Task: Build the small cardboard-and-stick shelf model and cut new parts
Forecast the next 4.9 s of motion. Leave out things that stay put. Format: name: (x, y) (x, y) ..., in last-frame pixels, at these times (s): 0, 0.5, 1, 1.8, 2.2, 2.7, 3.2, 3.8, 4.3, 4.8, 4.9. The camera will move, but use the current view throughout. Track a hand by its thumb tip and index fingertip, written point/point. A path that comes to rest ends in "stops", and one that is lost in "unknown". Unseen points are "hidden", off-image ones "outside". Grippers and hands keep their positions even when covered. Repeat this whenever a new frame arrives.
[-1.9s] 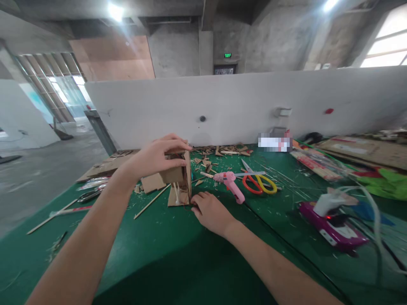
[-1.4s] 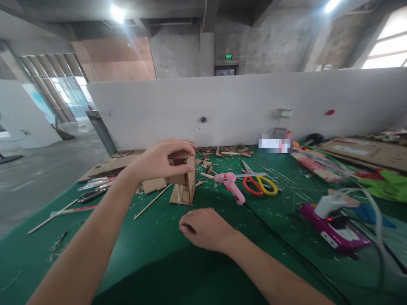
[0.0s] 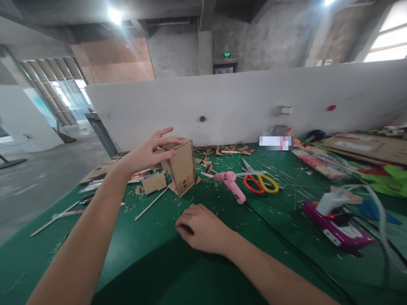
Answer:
cardboard-and-stick shelf model: (181, 168) (177, 168) (177, 177) (178, 178) (182, 177) (185, 178) (185, 178) (185, 179) (188, 179) stops
pink hot glue gun: (230, 181) (230, 181) (230, 181) (230, 181) (228, 179) (230, 155) (216, 155) (221, 155) (224, 157) stops
left hand: (176, 153)/(182, 145) (171, 141)/(176, 140) (170, 141)/(176, 140) (170, 142)/(177, 140) (172, 152)/(178, 139) (176, 155)/(177, 142) (179, 156)/(180, 144) (179, 156)/(180, 144) (190, 159)/(185, 144) stops
right hand: (181, 229)/(179, 231) (187, 214)/(182, 212) (187, 212)/(182, 205) (202, 203)/(206, 205) (225, 189)/(238, 193) (219, 162)/(219, 173) (208, 163)/(209, 169) (213, 163)/(217, 174) (213, 167)/(214, 176) (214, 167)/(220, 182) (213, 167)/(217, 181)

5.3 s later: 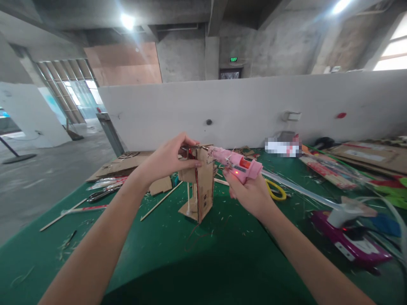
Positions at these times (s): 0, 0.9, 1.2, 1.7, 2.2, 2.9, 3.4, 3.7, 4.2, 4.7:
pink hot glue gun: (237, 164) (237, 164) (238, 164) (238, 163) (237, 162) (239, 164) (242, 163) (237, 165) (233, 171) (238, 169)
right hand: (224, 172)/(224, 182) (225, 173)/(231, 191) (225, 172)/(226, 186) (226, 172)/(232, 193) (226, 171)/(230, 188) (227, 172)/(232, 193) (229, 171)/(235, 194) (224, 174)/(232, 197) (220, 179)/(226, 196) (227, 177)/(234, 194)

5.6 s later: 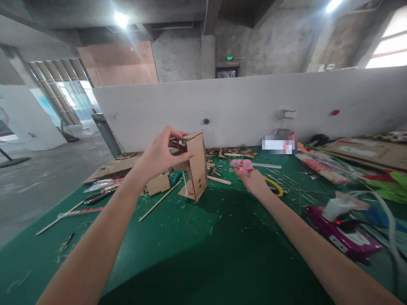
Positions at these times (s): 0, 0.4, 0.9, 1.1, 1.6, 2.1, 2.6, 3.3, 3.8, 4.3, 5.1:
cardboard-and-stick shelf model: (193, 167) (194, 170) (188, 177) (190, 173) (193, 169) (192, 171) (193, 175) (194, 148) (201, 150) (207, 152) (205, 151)
pink hot glue gun: (242, 166) (232, 167) (234, 171) stops
cardboard discs on a short stick: (214, 168) (214, 168) (214, 168) (215, 168) (215, 168) (219, 193) stops
left hand: (193, 155)/(180, 143) (196, 161)/(188, 151) (196, 157)/(186, 150) (200, 159)/(193, 151) (196, 168)/(202, 146) (191, 169)/(176, 133) (189, 174)/(178, 140) (197, 139)/(168, 124) (207, 138)/(182, 126) (216, 139)/(194, 126) (226, 191)/(222, 189)
right hand: (237, 170)/(237, 174) (228, 170)/(237, 174) (216, 178)/(220, 178) (211, 172)/(210, 168) (213, 170)/(217, 172) (221, 196)/(222, 195) (250, 196)/(250, 196) (255, 179)/(254, 181) (254, 179)/(254, 180) (249, 178)/(241, 176) (230, 213)/(235, 214)

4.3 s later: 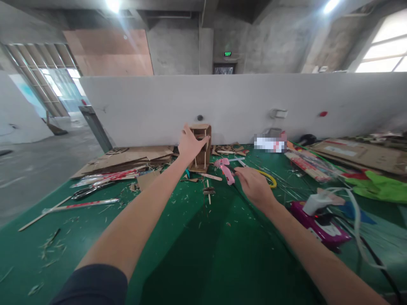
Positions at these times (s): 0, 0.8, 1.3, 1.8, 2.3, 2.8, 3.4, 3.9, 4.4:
cardboard discs on a short stick: (209, 191) (208, 189) (173, 158) (195, 181) (196, 192) stops
slim metal craft knife: hidden hidden (224, 199) (209, 198) (208, 197) (207, 200) (208, 197) stops
left hand: (208, 136)/(187, 122) (215, 187)/(213, 185) (183, 160)/(179, 151) (199, 186)/(199, 176) (198, 181)/(199, 183) stops
right hand: (238, 175)/(231, 173) (218, 207)/(224, 209) (208, 204)/(218, 200) (209, 200)/(211, 201) (209, 197)/(214, 199) (208, 201)/(213, 203) (212, 199)/(211, 197) (217, 201)/(208, 193) (212, 196)/(215, 199)

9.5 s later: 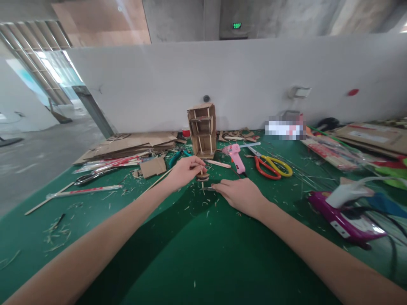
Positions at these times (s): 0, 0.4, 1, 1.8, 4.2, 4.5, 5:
slim metal craft knife: (213, 189) (212, 188) (212, 184) (211, 183) (226, 188) (226, 188) (218, 188)

